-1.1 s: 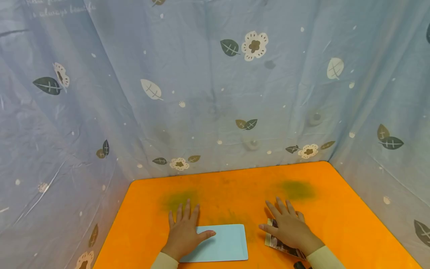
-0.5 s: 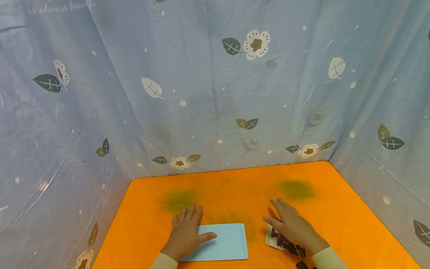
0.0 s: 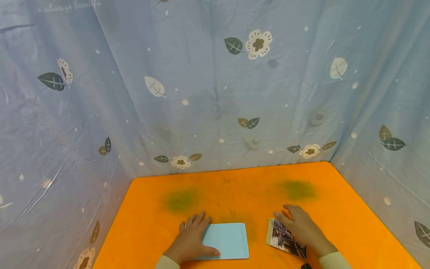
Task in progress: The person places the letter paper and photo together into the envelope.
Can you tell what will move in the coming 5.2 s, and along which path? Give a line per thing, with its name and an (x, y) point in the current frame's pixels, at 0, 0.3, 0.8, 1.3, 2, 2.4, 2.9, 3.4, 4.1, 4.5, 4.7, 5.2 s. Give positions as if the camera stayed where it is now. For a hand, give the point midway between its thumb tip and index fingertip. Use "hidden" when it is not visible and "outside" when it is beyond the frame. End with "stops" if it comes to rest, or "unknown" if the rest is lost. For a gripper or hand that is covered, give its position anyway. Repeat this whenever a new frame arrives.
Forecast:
printed photo: (288, 239) (288, 239) (288, 239) (289, 238) (287, 238) (287, 238) (286, 236) (284, 232) (283, 232) (280, 232) (279, 231) (276, 228)
right hand: (280, 210) (289, 213) (306, 224) (307, 235) (304, 237) (302, 236) (300, 231) (301, 227) (300, 226) (298, 226) (297, 226) (294, 227)

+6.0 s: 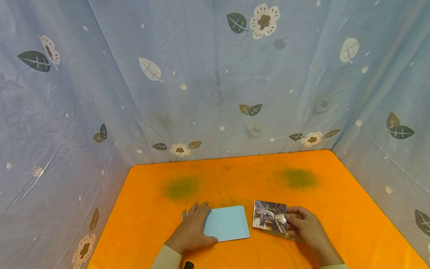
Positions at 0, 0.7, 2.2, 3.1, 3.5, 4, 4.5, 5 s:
printed photo: (270, 217) (266, 218) (258, 223) (251, 223) stops
right hand: (288, 214) (283, 214) (274, 219) (264, 217) (263, 218) (262, 218) (261, 220) (257, 223)

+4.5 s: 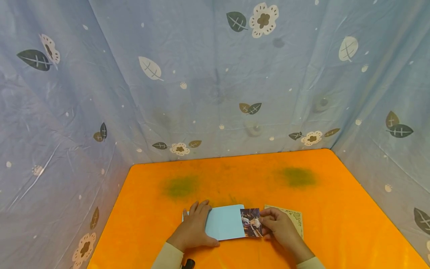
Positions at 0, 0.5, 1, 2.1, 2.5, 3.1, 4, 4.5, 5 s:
right hand: (261, 219) (256, 222) (254, 224) (247, 226) (245, 227) (242, 228) (251, 220) (260, 216) (270, 213)

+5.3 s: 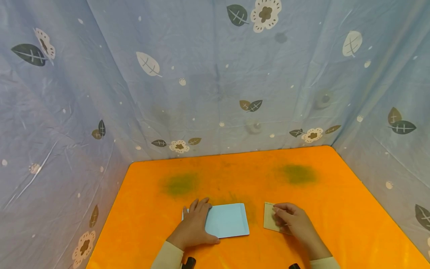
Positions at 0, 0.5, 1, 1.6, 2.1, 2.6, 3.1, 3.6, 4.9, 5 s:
right hand: (276, 208) (286, 207) (296, 206) (302, 205) (304, 205) (302, 206) (301, 210) (298, 214) (303, 209) (303, 209)

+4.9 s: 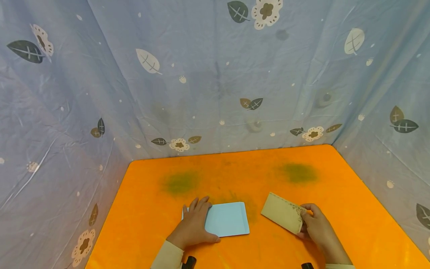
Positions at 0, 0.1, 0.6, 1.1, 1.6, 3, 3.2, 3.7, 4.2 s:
tan letter paper: (284, 213) (284, 212) (282, 213) (279, 211) (274, 216) (262, 217) (261, 218) stops
right hand: (303, 208) (303, 208) (300, 211) (297, 211) (292, 212) (281, 216) (279, 216) stops

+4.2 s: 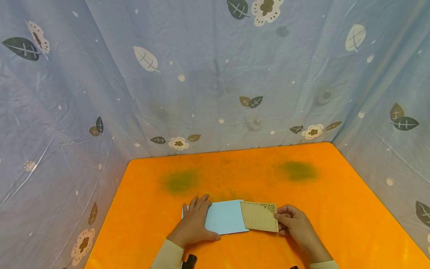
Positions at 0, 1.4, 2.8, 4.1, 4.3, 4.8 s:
right hand: (277, 215) (278, 213) (272, 208) (267, 212) stops

